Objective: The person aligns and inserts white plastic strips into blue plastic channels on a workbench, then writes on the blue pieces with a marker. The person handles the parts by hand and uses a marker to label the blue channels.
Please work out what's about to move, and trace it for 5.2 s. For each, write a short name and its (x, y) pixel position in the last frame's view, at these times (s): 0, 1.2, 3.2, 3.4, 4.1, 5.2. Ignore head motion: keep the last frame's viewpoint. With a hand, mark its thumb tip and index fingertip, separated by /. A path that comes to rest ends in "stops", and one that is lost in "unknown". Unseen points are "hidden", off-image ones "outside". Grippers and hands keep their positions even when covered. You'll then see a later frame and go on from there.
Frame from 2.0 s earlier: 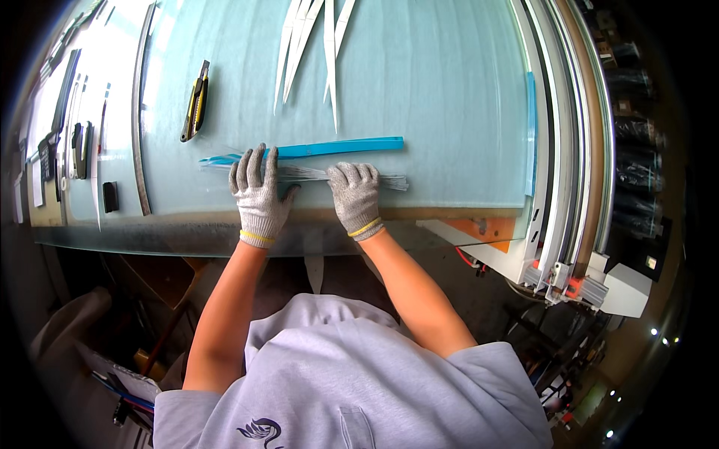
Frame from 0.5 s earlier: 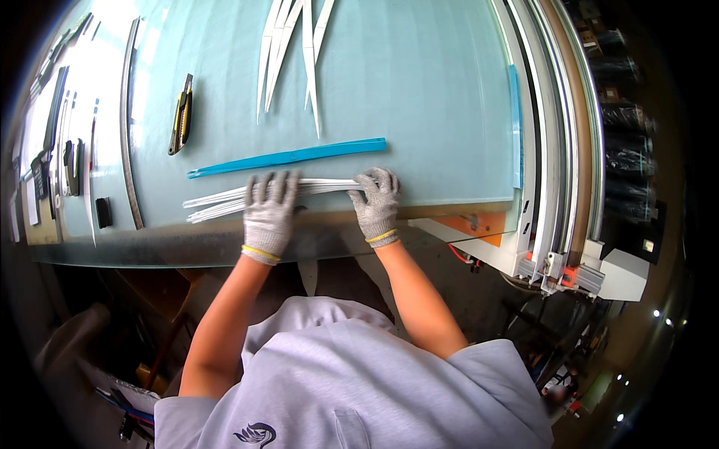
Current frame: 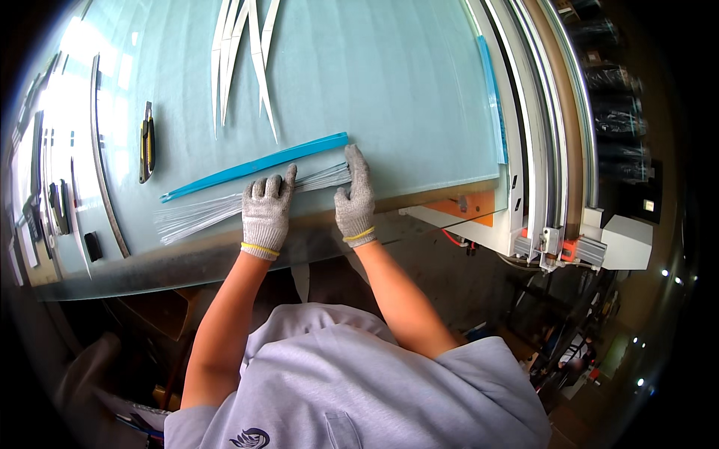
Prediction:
bundle of blue-and-white plastic strips: (256, 202) (249, 204) (244, 203) (255, 208) (311, 258) (271, 210)
left hand: (281, 199)/(293, 163) (292, 195)/(288, 159) (293, 191)/(297, 163) (306, 203)/(301, 193) (351, 249)/(348, 233) (314, 203)/(326, 180)
right hand: (347, 191)/(354, 146) (333, 194)/(347, 146) (312, 184)/(315, 172) (326, 199)/(327, 184) (393, 250)/(403, 222) (351, 197)/(360, 158)

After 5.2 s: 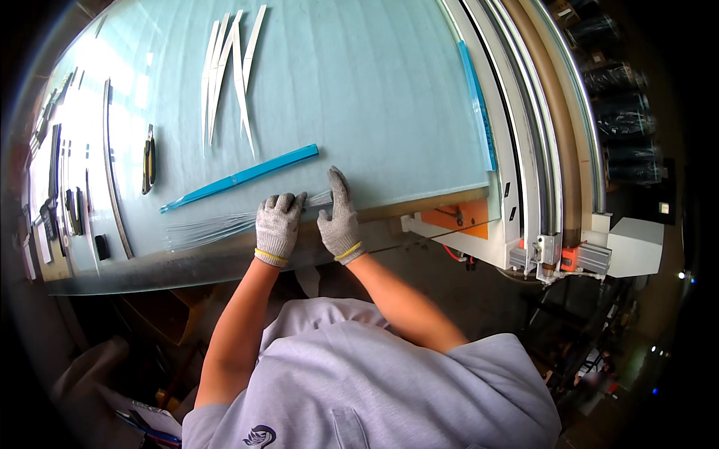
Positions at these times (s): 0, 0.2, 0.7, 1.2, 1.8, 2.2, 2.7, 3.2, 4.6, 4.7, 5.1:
bundle of blue-and-white plastic strips: (252, 220) (250, 222) (251, 224) (237, 244) (157, 313) (148, 343) (165, 363) (115, 311) (132, 256) (137, 258) (148, 272)
small roll of clear tape: hidden hidden hidden hidden hidden (55, 256) (67, 243) (64, 298) (100, 327) (96, 331) hidden
left hand: (294, 215)/(304, 193) (295, 215)/(304, 193) (298, 214)/(305, 192) (291, 230)/(283, 224) (183, 282)/(179, 283) (140, 318)/(144, 320) (158, 349)/(163, 349) (112, 301)/(120, 303) (158, 251)/(155, 238) (164, 253)/(161, 241) (177, 269)/(178, 259)
right hand: (327, 209)/(331, 171) (324, 212)/(328, 171) (317, 205)/(319, 197) (307, 217)/(308, 209) (179, 270)/(169, 259) (100, 260)/(100, 253) (77, 230)/(79, 230) (106, 279)/(108, 274) (197, 276)/(184, 271) (189, 279)/(176, 271) (182, 272)/(166, 254)

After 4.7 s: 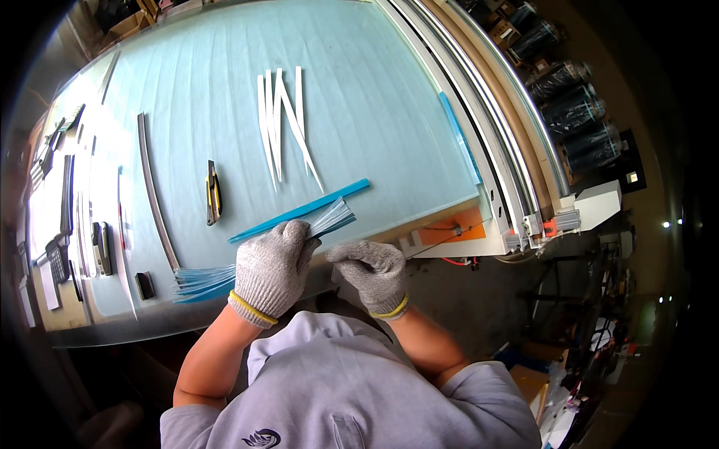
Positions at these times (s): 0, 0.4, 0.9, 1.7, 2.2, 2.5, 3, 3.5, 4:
bundle of blue-and-white plastic strips: (270, 257) (287, 266) (305, 268) (301, 275) (299, 288) (307, 291) (297, 286) (317, 271) (316, 265)
small roll of clear tape: (338, 271) hidden hidden (384, 321) (395, 276) (388, 304) (390, 286) hidden hidden
left hand: (310, 245)/(303, 236) (322, 257)/(316, 251) (344, 268)/(331, 262) (345, 281)/(332, 272) (344, 300)/(341, 282) (350, 301)/(339, 290) (330, 290)/(329, 276) (352, 266)/(342, 256) (352, 277)/(346, 264)
right hand: (336, 262)/(329, 254) (335, 254)/(329, 236) (343, 258)/(383, 194) (407, 326)/(394, 342) (406, 284)/(403, 301) (401, 296)/(385, 302) (388, 293)/(380, 298) (358, 259)/(365, 244) (358, 243)/(360, 237)

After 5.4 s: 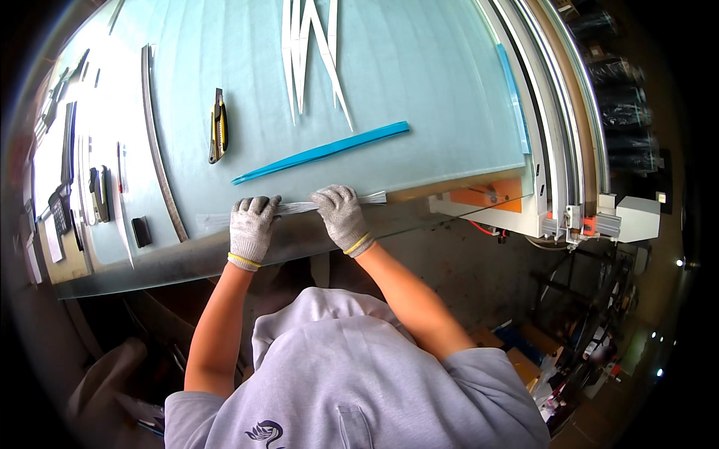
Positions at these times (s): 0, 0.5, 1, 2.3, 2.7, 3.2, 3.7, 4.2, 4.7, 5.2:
bundle of blue-and-white plastic strips: (294, 209) (297, 208) (313, 210) (331, 187) (380, 186) (414, 195) (434, 312) (399, 310) (452, 307) (424, 298)
small roll of clear tape: hidden hidden hidden hidden hidden hidden (407, 258) (415, 281) (397, 312) (407, 354)
left hand: (276, 218)/(278, 200) (279, 220)/(278, 209) (292, 228)/(289, 209) (297, 215)/(293, 200) (326, 227)/(323, 210) (348, 250)/(338, 224) (362, 327)/(370, 289) (366, 315)/(376, 291) (386, 324)/(389, 294) (388, 316)/(399, 285)
right hand: (319, 208)/(313, 197) (331, 206)/(332, 183) (329, 216)/(315, 193) (402, 201)/(408, 198) (339, 233)/(334, 221) (352, 239)/(373, 193) (401, 287)/(378, 262) (459, 287)/(436, 270) (432, 325)/(407, 308) (459, 351)/(392, 355)

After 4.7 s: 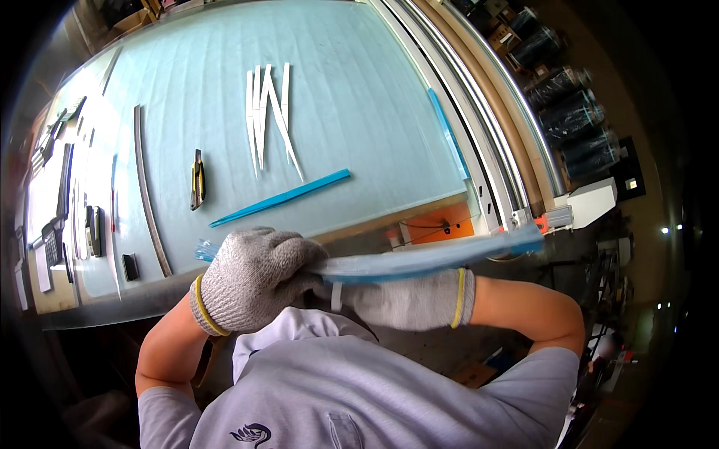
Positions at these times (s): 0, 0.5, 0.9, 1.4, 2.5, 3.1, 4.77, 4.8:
bundle of blue-and-white plastic strips: (365, 267) (357, 271) (362, 270) (396, 285) (365, 207) (345, 192) (172, 241) (171, 242)
small roll of clear tape: (336, 295) (337, 307) (343, 326) (353, 270) (336, 236) (328, 252) (411, 179) (411, 179)
left hand: (317, 285)/(314, 259) (323, 289)/(326, 261) (323, 281)/(325, 257) (330, 298)/(330, 271) (312, 238)/(310, 221) (310, 226)/(306, 213) (167, 243)/(165, 246) (168, 240)/(165, 244)
right hand: (371, 307)/(343, 290) (386, 309)/(321, 304) (383, 335)/(333, 324) (381, 295)/(344, 278) (336, 280)/(340, 259) (323, 229)/(326, 207) (371, 184)/(370, 173) (355, 186)/(351, 176)

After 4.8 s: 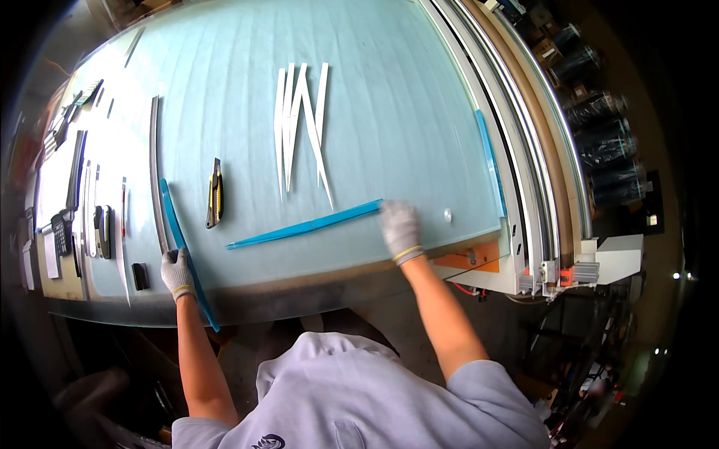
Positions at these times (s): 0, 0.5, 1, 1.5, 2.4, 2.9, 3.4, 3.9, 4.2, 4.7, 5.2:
stack of blue tapered plastic strips: (308, 226) (324, 233) (373, 232) (364, 231) (352, 230) (357, 243) (348, 268) (347, 268) (349, 260) (341, 247) (342, 257)
white tapered plastic strip: (313, 141) (313, 141) (335, 108) (343, 202) hidden hidden hidden hidden hidden hidden hidden
white tapered plastic strip: (320, 116) (320, 116) (337, 101) (350, 203) hidden hidden hidden hidden hidden hidden hidden
white tapered plastic strip: (279, 128) (279, 128) (279, 128) (279, 128) (279, 128) (319, 151) (310, 200) stops
white tapered plastic strip: (286, 120) (286, 120) (286, 120) (286, 120) (286, 120) (325, 149) (322, 212) (323, 221) (324, 223) (332, 244) hidden
white tapered plastic strip: (294, 118) (294, 118) (294, 118) (294, 118) (294, 118) (329, 149) (332, 219) (326, 223) (327, 224) (333, 244) hidden
left hand: (181, 248)/(178, 250) (248, 221)/(243, 211) (313, 148)/(317, 138) (295, 230)/(307, 221) (315, 202)/(308, 189) (291, 181)/(304, 164) (293, 235)/(293, 219) (308, 233)/(302, 224) (311, 229)/(310, 217) (314, 249)/(316, 239) (292, 208)/(291, 193)
right hand: (388, 214)/(385, 203) (343, 225)/(342, 222) (391, 225)/(390, 224) (365, 237)/(363, 228) (362, 231)/(360, 225) (368, 245)/(366, 237) (358, 271)/(358, 265) (358, 268)/(358, 262) (356, 259)/(355, 252) (351, 243)/(350, 238) (350, 261)/(344, 245)

